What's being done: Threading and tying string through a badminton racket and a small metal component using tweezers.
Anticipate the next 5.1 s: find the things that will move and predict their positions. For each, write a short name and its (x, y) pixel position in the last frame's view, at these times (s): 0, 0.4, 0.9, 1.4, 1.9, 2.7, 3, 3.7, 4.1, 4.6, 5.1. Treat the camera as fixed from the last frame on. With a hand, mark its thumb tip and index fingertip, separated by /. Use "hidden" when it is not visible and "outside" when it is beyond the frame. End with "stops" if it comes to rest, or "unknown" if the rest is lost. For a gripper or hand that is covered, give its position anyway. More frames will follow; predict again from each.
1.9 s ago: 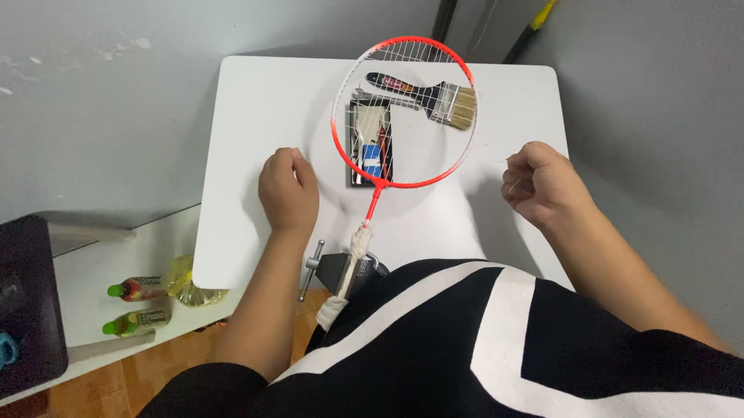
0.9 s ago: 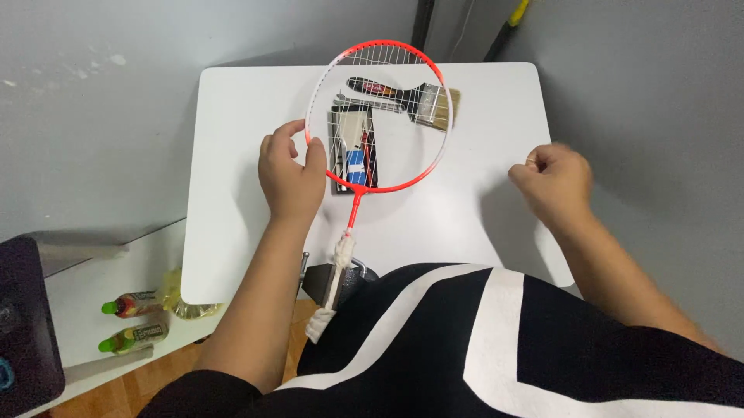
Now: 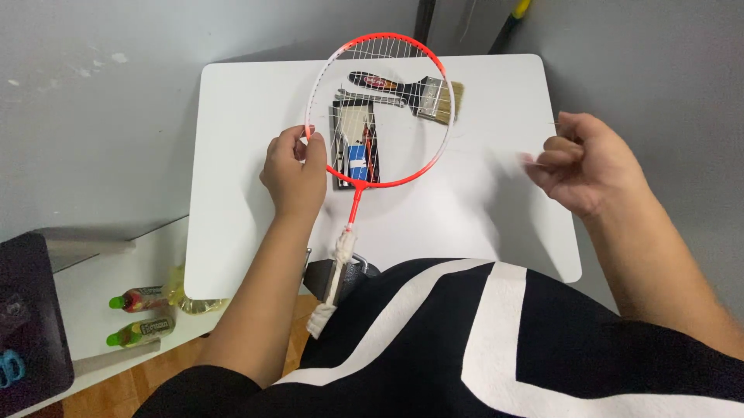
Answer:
white racket string: (506, 138) (473, 170) (490, 141) (553, 166) (574, 138) (607, 179) (568, 176) (614, 90) (490, 136) (557, 76) (582, 13)
left hand: (315, 137)/(311, 134) (316, 136)/(313, 137) (314, 137)/(311, 152) (307, 139)/(303, 155) (306, 140)/(304, 156) (323, 139)/(304, 110) (524, 229)/(526, 204) (457, 177)/(469, 175) (533, 193)/(568, 136) (546, 106)/(540, 24) (568, 38)/(555, 68)
right hand: (569, 116)/(576, 131) (502, 175)/(505, 183) (520, 145)/(532, 146) (560, 149)/(578, 156) (600, 147)/(608, 149) (640, 217)/(662, 197) (587, 224)/(523, 171) (731, 48)/(675, 62) (517, 158)/(488, 137) (587, 69)/outside (635, 16)/(610, 34)

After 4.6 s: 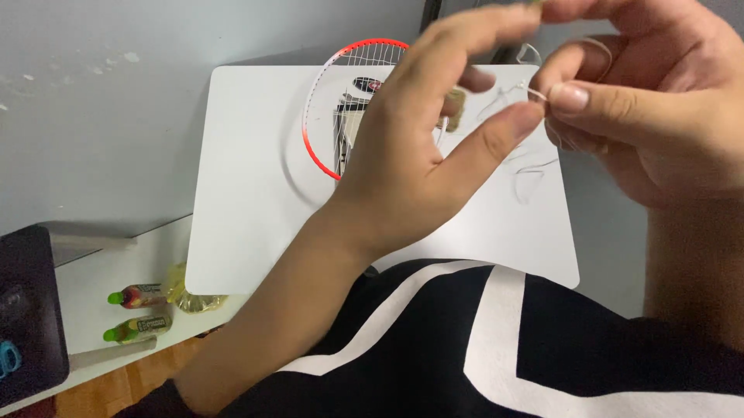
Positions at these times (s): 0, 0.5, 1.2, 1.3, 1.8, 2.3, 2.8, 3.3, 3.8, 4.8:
white racket string: (535, 93) (558, 37) (555, 52) (549, 52) (517, 137) (356, 178) (376, 173) (372, 177) (373, 184) (377, 176)
metal tweezers: (340, 148) (340, 148) (340, 148) (340, 148) (340, 148) (340, 148) (347, 147) (353, 146) (359, 146) (524, 137)
small black tool box: (348, 142) (348, 142) (348, 142) (348, 142) (348, 142) (348, 142) (348, 142) (347, 143) (355, 145) (392, 163)
left hand: (521, 119)/(515, 46) (540, 59)/(531, 85) (523, 68)/(534, 86) (515, 67)/(533, 85) (496, 164)/(500, 167) (337, 167)/(336, 167) (353, 171)/(352, 172) (358, 180)/(357, 183) (359, 183)/(357, 182) (366, 178)/(365, 180)
right hand: (565, 87)/(548, 14) (608, 40)/(587, 55) (574, 66)/(571, 22) (571, 74)/(569, 22) (543, 68)/(536, 62) (439, 223)/(409, 187) (364, 187)/(353, 150) (348, 186)/(345, 156) (367, 185)/(374, 139) (501, 179)/(519, 146)

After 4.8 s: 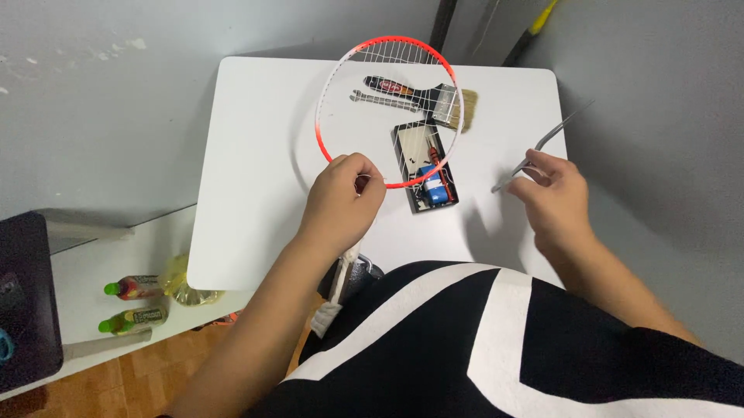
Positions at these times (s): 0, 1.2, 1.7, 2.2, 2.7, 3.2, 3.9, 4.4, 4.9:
white racket string: (389, 178) (383, 100) (459, 35) (478, 23) (492, 50) (490, 54) (493, 53) (487, 54) (481, 57)
metal tweezers: (542, 145) (500, 160) (547, 122) (680, 16) (652, 69) (636, 75) (641, 74) (635, 77) (626, 84)
left hand: (378, 180)/(376, 181) (369, 99)/(375, 104) (432, 11)/(438, 23) (454, 37)/(471, 44) (466, 66)/(485, 72) (464, 75)/(484, 75) (473, 76)/(483, 76) (470, 78)/(477, 76) (469, 70)/(471, 67)
right hand: (512, 185)/(530, 153) (494, 169)/(514, 155) (603, 85)/(598, 80) outside/(644, 51) (743, 55)/(635, 89) (720, 53)/(622, 101) (732, 54)/(635, 103) (711, 56)/(626, 102) (696, 62)/(622, 112)

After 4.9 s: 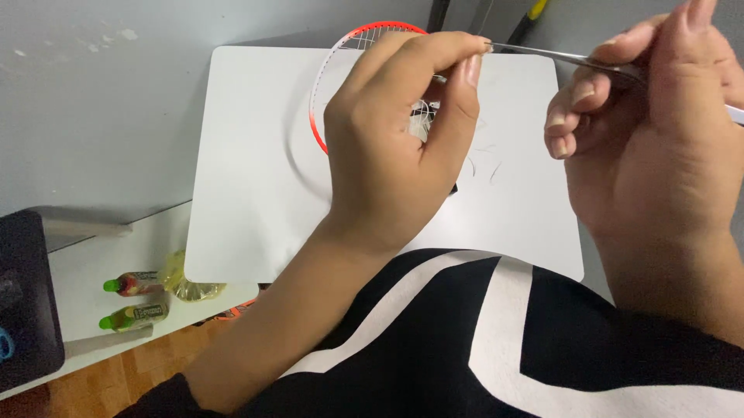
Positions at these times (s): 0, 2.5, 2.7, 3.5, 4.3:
white racket string: (484, 49) (481, 45) (476, 48) (470, 148) (468, 107)
metal tweezers: (634, 75) hidden (631, 81) (606, 109) (607, 111)
left hand: (472, 63)/(473, 60) (464, 74)/(482, 68) (457, 78)/(475, 74) (465, 159)/(472, 148) (462, 122)/(467, 109)

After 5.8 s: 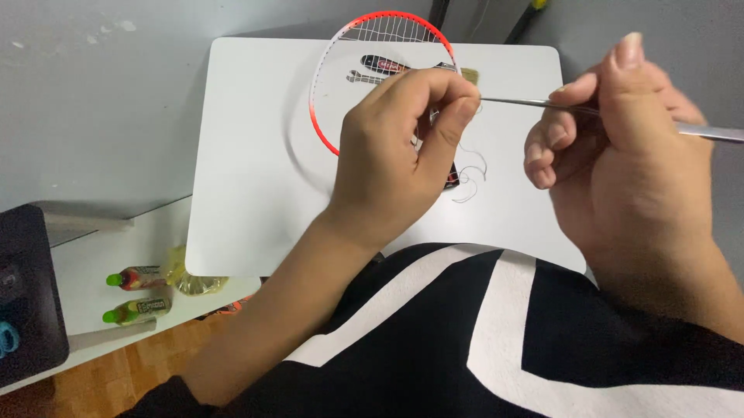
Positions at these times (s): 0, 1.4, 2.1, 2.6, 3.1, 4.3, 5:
white racket string: (474, 104) (466, 101) (486, 87) (476, 58) (477, 64) (484, 79) (475, 96)
metal tweezers: (610, 115) (529, 118) (522, 98) (596, 84) (617, 94) (621, 82) (559, 102)
left hand: (468, 101)/(462, 101) (464, 106)/(459, 106) (473, 85)/(473, 80) (467, 73)/(484, 75) (465, 78)/(483, 84) (487, 92)/(476, 102) (475, 93)/(469, 97)
right hand: (636, 52)/(580, 124) (550, 75)/(521, 109) (543, 62)/(540, 89) (652, 38)/(593, 98) (694, 56)/(610, 113) (678, 28)/(616, 102) (624, 38)/(537, 74)

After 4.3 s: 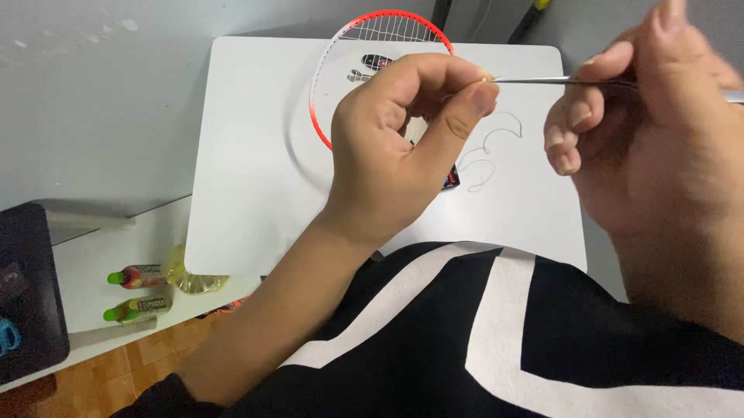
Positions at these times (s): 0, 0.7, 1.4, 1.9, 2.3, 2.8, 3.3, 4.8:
white racket string: (485, 81) (475, 98) (452, 95) (444, 79) (449, 96) (467, 81) (455, 104) (449, 77)
metal tweezers: (622, 85) (560, 104) (482, 111) (472, 103) (465, 94) (481, 96) (461, 105) (463, 63)
left hand: (487, 95)/(476, 104) (476, 95)/(470, 99) (448, 94)/(442, 102) (469, 90)/(460, 96) (477, 106)/(463, 109) (461, 87)/(467, 86) (448, 69)/(450, 76) (437, 71)/(451, 66)
right hand: (680, 31)/(617, 104) (625, 41)/(538, 76) (542, 123)/(505, 128) (505, 122)/(490, 134) (490, 110)/(477, 127) (496, 112)/(486, 107) (483, 123)/(460, 150) (483, 83)/(469, 101)

